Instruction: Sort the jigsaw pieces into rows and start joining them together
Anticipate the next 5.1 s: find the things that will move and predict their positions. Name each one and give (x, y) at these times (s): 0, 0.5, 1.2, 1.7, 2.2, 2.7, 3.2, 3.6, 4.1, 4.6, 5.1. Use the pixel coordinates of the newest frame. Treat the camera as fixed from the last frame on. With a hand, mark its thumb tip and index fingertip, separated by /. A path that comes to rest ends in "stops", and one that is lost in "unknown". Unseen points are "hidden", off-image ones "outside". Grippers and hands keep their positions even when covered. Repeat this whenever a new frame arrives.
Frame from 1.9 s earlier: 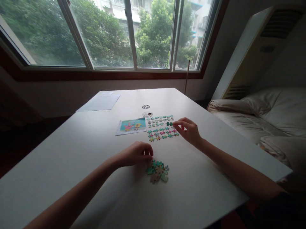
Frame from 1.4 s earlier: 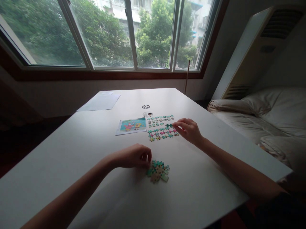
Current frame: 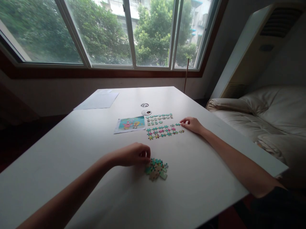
teal jigsaw piece: hidden hidden hidden hidden hidden (158, 161) (158, 160) (158, 160) (158, 158) (156, 147) (156, 142)
left hand: (150, 160)/(148, 162) (151, 160)/(148, 162) (150, 161)/(148, 162) (151, 161)/(148, 162) (148, 164)/(148, 163) (152, 163)/(154, 162) (153, 161)/(153, 161) (153, 161)/(153, 161) (154, 160)/(154, 159) (155, 150)/(152, 152) (154, 145)/(151, 147)
right hand: (182, 124)/(180, 123) (180, 125)/(178, 124) (179, 125)/(178, 124) (177, 126)/(175, 125) (178, 125)/(175, 125) (164, 150)/(160, 151) (163, 157)/(160, 156) (163, 163)/(160, 159) (162, 161)/(161, 157) (161, 148)/(160, 147) (162, 143)/(161, 143)

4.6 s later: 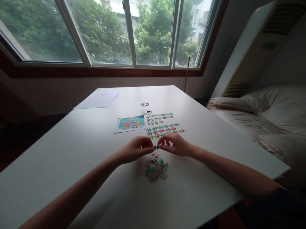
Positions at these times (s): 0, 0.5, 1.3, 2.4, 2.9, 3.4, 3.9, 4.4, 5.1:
teal jigsaw piece: (156, 147) (155, 142) (166, 129) (183, 123) stops
teal and pink jigsaw piece: (155, 155) (155, 155) (155, 156) (157, 152) (156, 144) (158, 145) (167, 126) (170, 122) (180, 127)
left hand: (155, 150)/(152, 152) (154, 144)/(151, 146) (153, 153)/(155, 155) (152, 150)/(153, 153) (154, 144)/(153, 148) (156, 146)/(155, 149) (154, 154)/(155, 154) (155, 161)/(157, 159) (154, 162)/(157, 159)
right hand: (161, 148)/(160, 147) (162, 143)/(161, 143) (171, 130)/(169, 130) (184, 124)/(182, 123) (172, 131)/(169, 131) (163, 145)/(161, 145) (173, 127)/(172, 127) (177, 124)/(174, 123) (182, 127)/(182, 127)

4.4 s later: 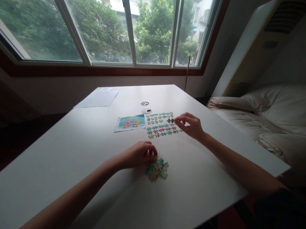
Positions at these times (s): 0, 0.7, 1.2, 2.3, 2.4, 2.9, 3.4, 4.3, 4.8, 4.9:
teal and pink jigsaw piece: (171, 120) (181, 126) stops
pink and blue jigsaw piece: hidden hidden hidden (156, 140) (157, 142) (163, 130) (169, 123) (185, 125) stops
left hand: (155, 160)/(157, 158) (155, 161)/(157, 158) (156, 156)/(157, 157) (155, 140)/(155, 144) (156, 141)/(155, 144) (154, 142)/(154, 143) (152, 157)/(153, 157) (149, 161)/(149, 161) stops
right hand: (177, 122)/(175, 121) (182, 126)/(182, 126) (182, 127)/(182, 126) (162, 143)/(161, 141) (162, 143)/(160, 142) (169, 132)/(167, 131) (174, 126)/(172, 125) (188, 126)/(188, 126) stops

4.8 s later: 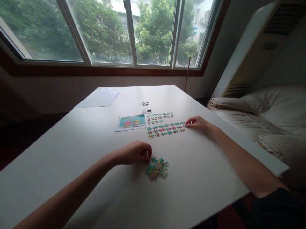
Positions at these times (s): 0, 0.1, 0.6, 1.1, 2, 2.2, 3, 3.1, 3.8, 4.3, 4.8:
green jigsaw edge piece: hidden hidden hidden hidden (157, 142) (158, 136) (169, 125) (169, 124) (165, 120) stops
left hand: (148, 160)/(149, 160) (147, 159)/(149, 159) (146, 160)/(147, 158) (152, 149)/(152, 150) (155, 145)/(157, 148) (154, 142)/(157, 142) (154, 159)/(155, 159) (153, 158)/(154, 159) (151, 153)/(153, 154) stops
right hand: (186, 126)/(186, 125) (186, 126)/(186, 125) (179, 128)/(178, 128) (166, 146)/(164, 146) (159, 147)/(158, 143) (162, 142)/(161, 137) (170, 130)/(169, 125) (171, 128)/(170, 123) (166, 122)/(166, 119) (169, 125)/(168, 124) (161, 153)/(159, 151)

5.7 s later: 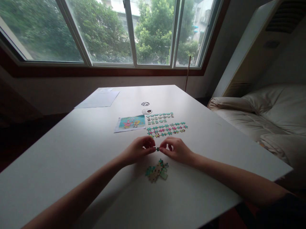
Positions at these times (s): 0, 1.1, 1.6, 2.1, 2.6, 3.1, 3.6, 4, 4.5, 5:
teal jigsaw piece: (158, 149) (172, 125) (175, 123) (188, 123) stops
multicolored jigsaw piece: hidden hidden hidden hidden hidden hidden (159, 155) (158, 144) (160, 146) (168, 132)
left hand: (156, 149)/(154, 148) (156, 167)/(160, 162) (158, 169)/(161, 166) (158, 167)/(161, 166) (157, 173)/(162, 167) (157, 169)/(161, 166) (161, 154)/(158, 155) (158, 144)/(155, 144) (155, 147)/(156, 149) (156, 157)/(154, 158)
right hand: (161, 150)/(162, 150) (178, 127)/(177, 127) (180, 124)/(179, 123) (191, 123)/(191, 123) (191, 121)/(190, 120) (190, 122)/(188, 121) (181, 126)/(179, 125) (163, 147)/(163, 147) (162, 148)/(161, 147) (171, 136)/(168, 130)

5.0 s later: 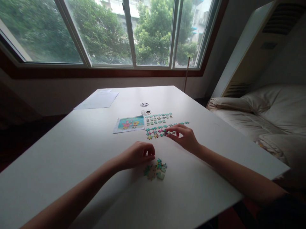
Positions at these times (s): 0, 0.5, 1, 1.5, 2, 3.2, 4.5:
multicolored jigsaw piece: (165, 132) (170, 127) (189, 125) stops
green patterned jigsaw piece: hidden hidden (159, 162) (159, 162) (159, 162) (159, 159) (159, 151)
left hand: (154, 157)/(152, 158) (148, 176)/(151, 169) (149, 169)/(151, 169) (151, 167)/(155, 165) (152, 164)/(154, 166) (158, 162)/(158, 159) (160, 150)/(157, 150)
right hand: (169, 136)/(166, 131) (174, 130)/(171, 125) (191, 127)/(190, 125) (191, 128)/(189, 126) (189, 127)/(190, 126) (168, 156)/(167, 157) (162, 153)/(161, 151)

